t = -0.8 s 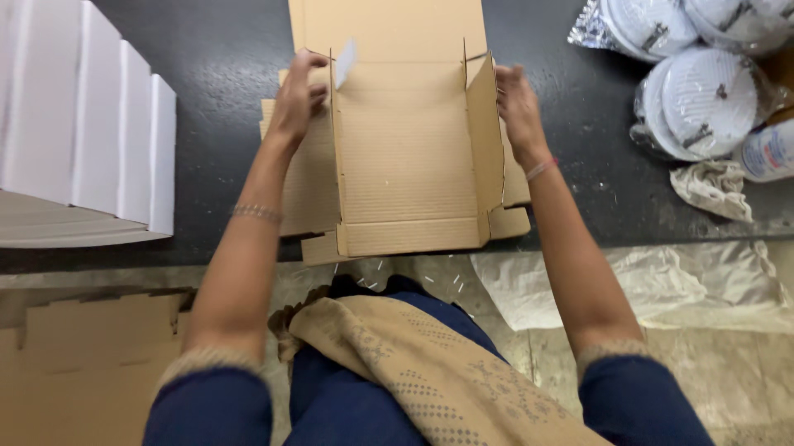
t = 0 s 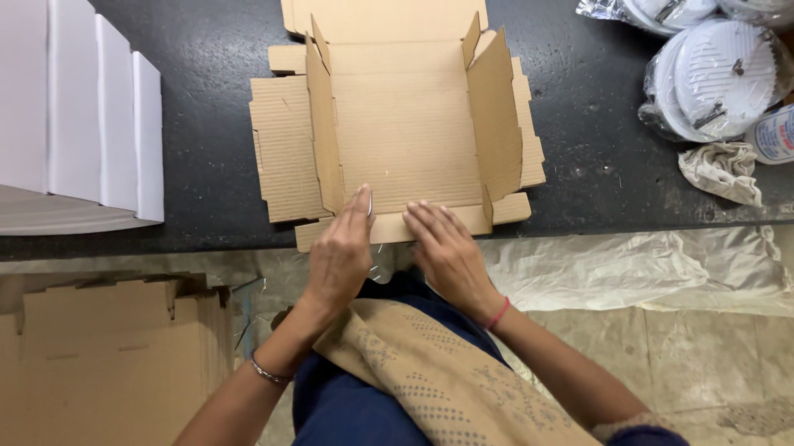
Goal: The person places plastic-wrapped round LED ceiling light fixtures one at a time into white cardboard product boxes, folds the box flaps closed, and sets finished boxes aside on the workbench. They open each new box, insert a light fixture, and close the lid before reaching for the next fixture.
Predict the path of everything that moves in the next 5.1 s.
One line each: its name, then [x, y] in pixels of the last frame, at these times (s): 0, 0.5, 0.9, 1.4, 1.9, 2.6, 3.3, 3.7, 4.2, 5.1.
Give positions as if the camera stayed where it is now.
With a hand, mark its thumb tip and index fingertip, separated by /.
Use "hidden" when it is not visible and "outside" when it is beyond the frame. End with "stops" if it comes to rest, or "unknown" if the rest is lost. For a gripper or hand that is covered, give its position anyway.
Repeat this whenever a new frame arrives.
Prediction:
white cardboard box with brown interior: [407, 136] [399, 120] [402, 122] [407, 128] [413, 134] [426, 94] [431, 109] [423, 121] [424, 121] [387, 136]
left hand: [372, 215]/[366, 185] [245, 43]/[284, 39] outside/[344, 9] [311, 45]/[304, 33] [347, 86]/[305, 51] [421, 197]/[408, 170] [364, 139]/[376, 129] [336, 135]/[341, 119] [387, 145]/[381, 142] [386, 238]/[389, 204]
right hand: [417, 249]/[410, 219] [423, 202]/[415, 196] [417, 201]/[414, 198] [418, 209]/[385, 188] [406, 214]/[401, 202] [449, 176]/[439, 160] [417, 201]/[418, 180] [542, 155]/[512, 125] [568, 136]/[539, 103] [489, 185]/[459, 167]

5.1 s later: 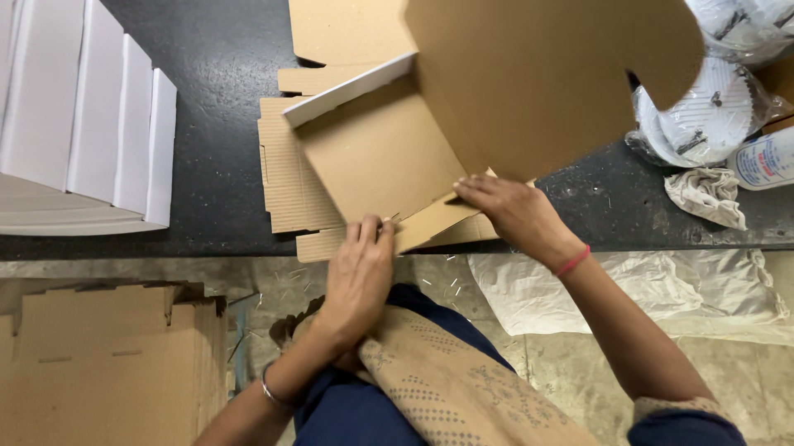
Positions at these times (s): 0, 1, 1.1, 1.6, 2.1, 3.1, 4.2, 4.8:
white cardboard box with brown interior: [387, 151] [394, 137] [392, 141] [394, 143] [393, 124] [405, 86] [407, 127] [403, 130]
plastic-wrapped round LED light fixture: [702, 109] [702, 109] [702, 109] [702, 109] [702, 109] [702, 109] [699, 112] [411, 125]
left hand: [383, 248]/[386, 215] [396, 214]/[389, 206] [400, 207]/[394, 195] [417, 219]/[405, 209] [418, 182]/[400, 187] [423, 118]/[402, 131] [416, 187]/[405, 171] [307, 156]/[303, 146]
right hand: [483, 200]/[455, 182] [469, 188]/[448, 181] [464, 193]/[443, 173] [433, 217]/[436, 192] [419, 188]/[437, 166] [412, 195]/[418, 171] [666, 153]/[692, 128] [436, 183]/[429, 137]

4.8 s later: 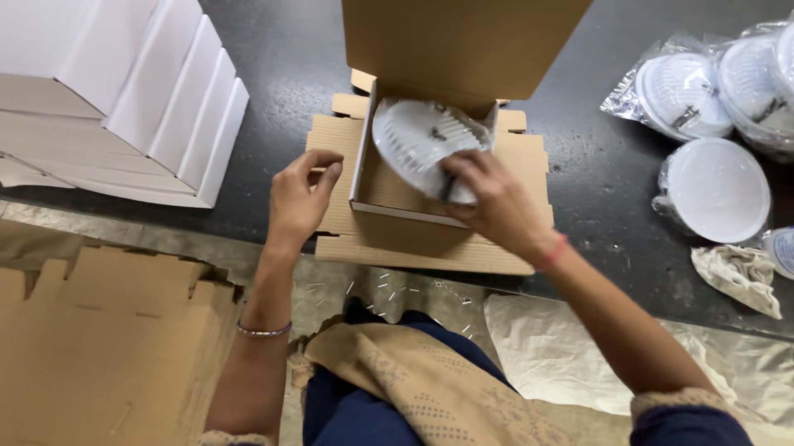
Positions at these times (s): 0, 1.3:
left hand: [338, 165]/[336, 156] [350, 149]/[372, 145]
right hand: [447, 207]/[445, 164] [511, 176]/[497, 159]

